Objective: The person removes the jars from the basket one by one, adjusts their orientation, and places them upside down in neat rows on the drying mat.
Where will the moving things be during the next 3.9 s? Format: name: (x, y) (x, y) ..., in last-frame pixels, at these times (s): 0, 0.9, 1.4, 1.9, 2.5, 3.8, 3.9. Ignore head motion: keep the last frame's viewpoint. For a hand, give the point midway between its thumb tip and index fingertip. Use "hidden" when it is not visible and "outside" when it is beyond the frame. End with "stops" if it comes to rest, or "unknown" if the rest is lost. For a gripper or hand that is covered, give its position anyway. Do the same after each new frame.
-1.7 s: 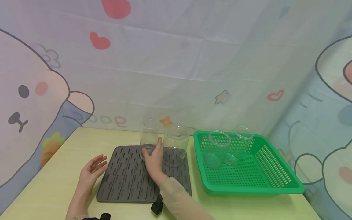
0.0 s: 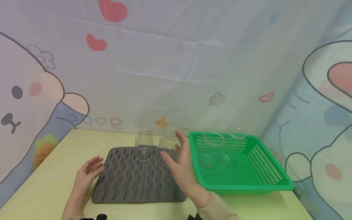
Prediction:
tall clear plastic jar: (231, 147) (231, 147) (231, 147) (231, 147) (231, 147) (238, 117) (236, 116)
left hand: (105, 158) (105, 158) (105, 159) (105, 159) (105, 158) (111, 154) (112, 153)
right hand: (169, 138) (228, 118) (238, 123) (233, 134) (227, 139) (231, 115) (230, 114)

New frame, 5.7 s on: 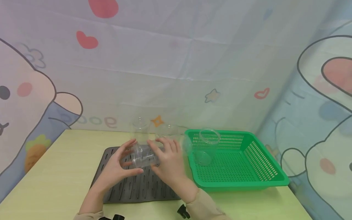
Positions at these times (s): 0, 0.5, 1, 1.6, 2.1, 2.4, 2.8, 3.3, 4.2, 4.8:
tall clear plastic jar: (161, 152) (160, 152) (158, 153) (151, 145) (148, 142) (151, 141) (153, 142) (154, 143) (149, 144) (140, 139)
left hand: (140, 150) (142, 153) (140, 152) (131, 147) (129, 146) (131, 146) (134, 147) (133, 147) (121, 147) (102, 151)
right hand: (151, 150) (150, 152) (149, 153) (158, 144) (183, 134) (173, 139) (164, 140) (162, 140) (158, 140) (146, 137)

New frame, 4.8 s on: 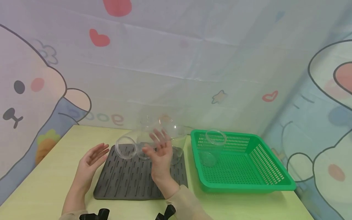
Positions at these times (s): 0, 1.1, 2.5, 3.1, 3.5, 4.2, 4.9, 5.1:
tall clear plastic jar: (147, 137) (122, 134) (120, 139) stops
left hand: (110, 147) (106, 154) stops
right hand: (153, 135) (128, 133) (126, 135) (127, 137) (128, 140) (131, 143) (162, 141) (186, 132)

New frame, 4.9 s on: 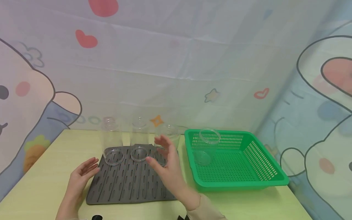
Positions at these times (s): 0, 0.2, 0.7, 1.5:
right hand: (154, 143) (179, 133) (213, 121) (213, 134)

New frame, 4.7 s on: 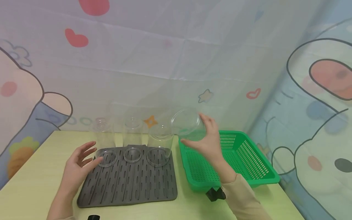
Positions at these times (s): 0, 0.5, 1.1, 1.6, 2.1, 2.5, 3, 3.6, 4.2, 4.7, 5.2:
wide clear plastic jar: (189, 128) (174, 139) (168, 151) (161, 154) (159, 154) (154, 151) (151, 147) (155, 148) (161, 150) (160, 153) (161, 155)
left hand: (102, 146) (120, 145) (139, 149) (142, 152) (142, 153) (138, 151) (135, 149) (139, 149) (143, 152) (143, 153) (137, 154)
right hand: (188, 125) (169, 139) (156, 150) (149, 154) (146, 157) (162, 148) (181, 139) (172, 143) (170, 145) stops

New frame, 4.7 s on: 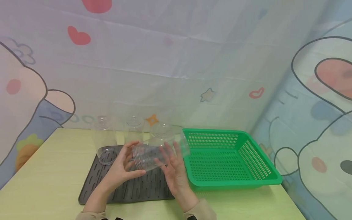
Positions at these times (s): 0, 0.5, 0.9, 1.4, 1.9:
wide clear plastic jar: (161, 152) (162, 154) (161, 156) (160, 160) (161, 164)
left hand: (144, 152) (138, 152) (129, 152) (118, 155) (113, 154)
right hand: (170, 145) (171, 145) (167, 149) (163, 152) (164, 155)

